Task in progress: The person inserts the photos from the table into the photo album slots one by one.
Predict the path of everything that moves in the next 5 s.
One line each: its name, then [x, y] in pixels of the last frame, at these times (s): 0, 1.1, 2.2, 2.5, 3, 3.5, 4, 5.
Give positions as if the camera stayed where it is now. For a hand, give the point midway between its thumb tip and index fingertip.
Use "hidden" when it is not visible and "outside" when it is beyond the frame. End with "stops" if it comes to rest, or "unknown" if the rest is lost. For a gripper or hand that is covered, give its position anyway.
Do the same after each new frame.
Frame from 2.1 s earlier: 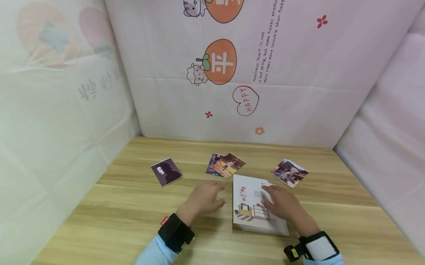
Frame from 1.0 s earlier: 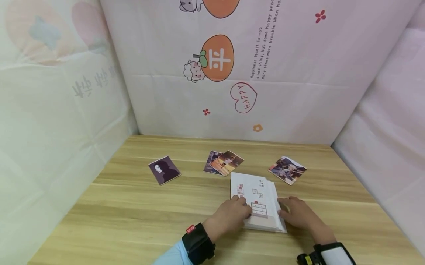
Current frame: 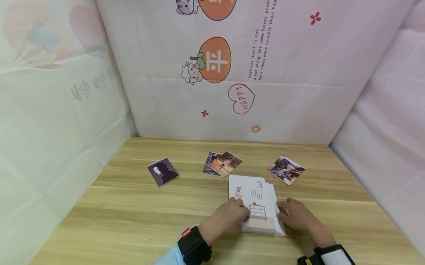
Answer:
white photo album: [255, 205] [255, 202] [252, 204] [248, 203] [240, 202] [235, 203] stops
left hand: [248, 221] [261, 202] [237, 198] [223, 195] [202, 196] [194, 204] [193, 212] [196, 220]

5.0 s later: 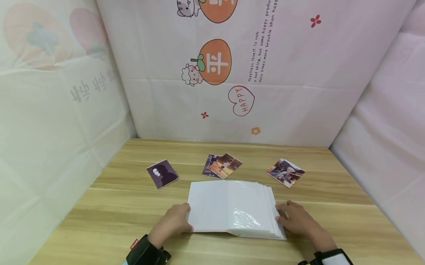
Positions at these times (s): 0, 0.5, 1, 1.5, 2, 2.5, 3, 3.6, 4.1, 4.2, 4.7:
photo of white-haired character: [286, 173] [286, 173] [286, 173] [286, 179] [286, 180] [286, 180] [286, 184] [289, 183] [286, 179] [284, 176] [273, 164]
right hand: [281, 213] [284, 202] [289, 188] [297, 192] [299, 186] [300, 188] [301, 191] [307, 190] [303, 185] [300, 183] [285, 173]

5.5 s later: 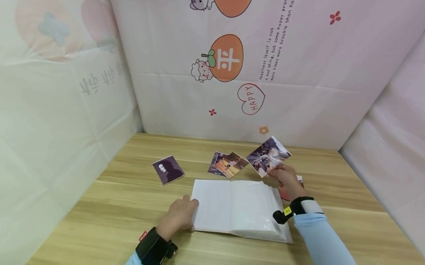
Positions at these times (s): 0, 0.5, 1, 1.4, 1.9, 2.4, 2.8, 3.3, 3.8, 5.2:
photo of white-haired character: [269, 157] [264, 160] [264, 161] [262, 163] [257, 165] [252, 170] [251, 170] [250, 171] [250, 170] [249, 178]
right hand: [274, 169] [271, 171] [271, 172] [270, 174] [269, 171] [267, 173] [266, 172] [265, 172] [267, 166] [265, 169]

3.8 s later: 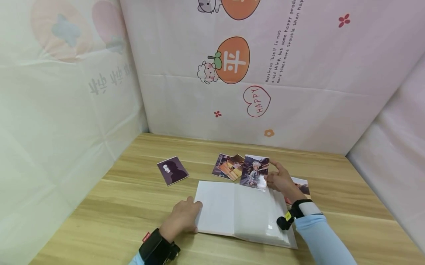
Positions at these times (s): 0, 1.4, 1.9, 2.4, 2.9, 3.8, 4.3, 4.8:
photo of white-haired character: [254, 172] [253, 181] [253, 184] [253, 187] [253, 190] [254, 193] [253, 194] [253, 198]
right hand: [272, 169] [270, 172] [268, 175] [268, 174] [267, 176] [267, 181] [264, 179] [262, 184]

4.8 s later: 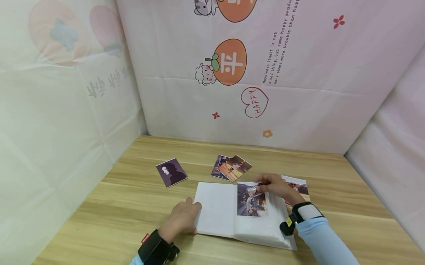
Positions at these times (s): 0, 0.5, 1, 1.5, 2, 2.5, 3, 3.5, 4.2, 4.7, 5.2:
photo of white-haired character: [252, 199] [253, 204] [252, 208] [253, 207] [253, 207] [253, 207] [253, 207] [253, 207] [248, 209] [247, 207] [244, 198]
left hand: [201, 223] [201, 223] [201, 223] [201, 223] [202, 223] [202, 223] [201, 223] [237, 225] [245, 235] [243, 228] [244, 219]
right hand: [260, 185] [260, 187] [260, 189] [265, 184] [272, 203] [278, 219] stops

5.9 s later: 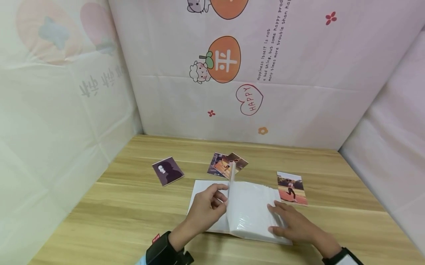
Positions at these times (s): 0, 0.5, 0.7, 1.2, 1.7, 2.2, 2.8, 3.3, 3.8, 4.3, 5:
left hand: [231, 197] [213, 202] [206, 206] [198, 217] [198, 220] [199, 221] [199, 225] stops

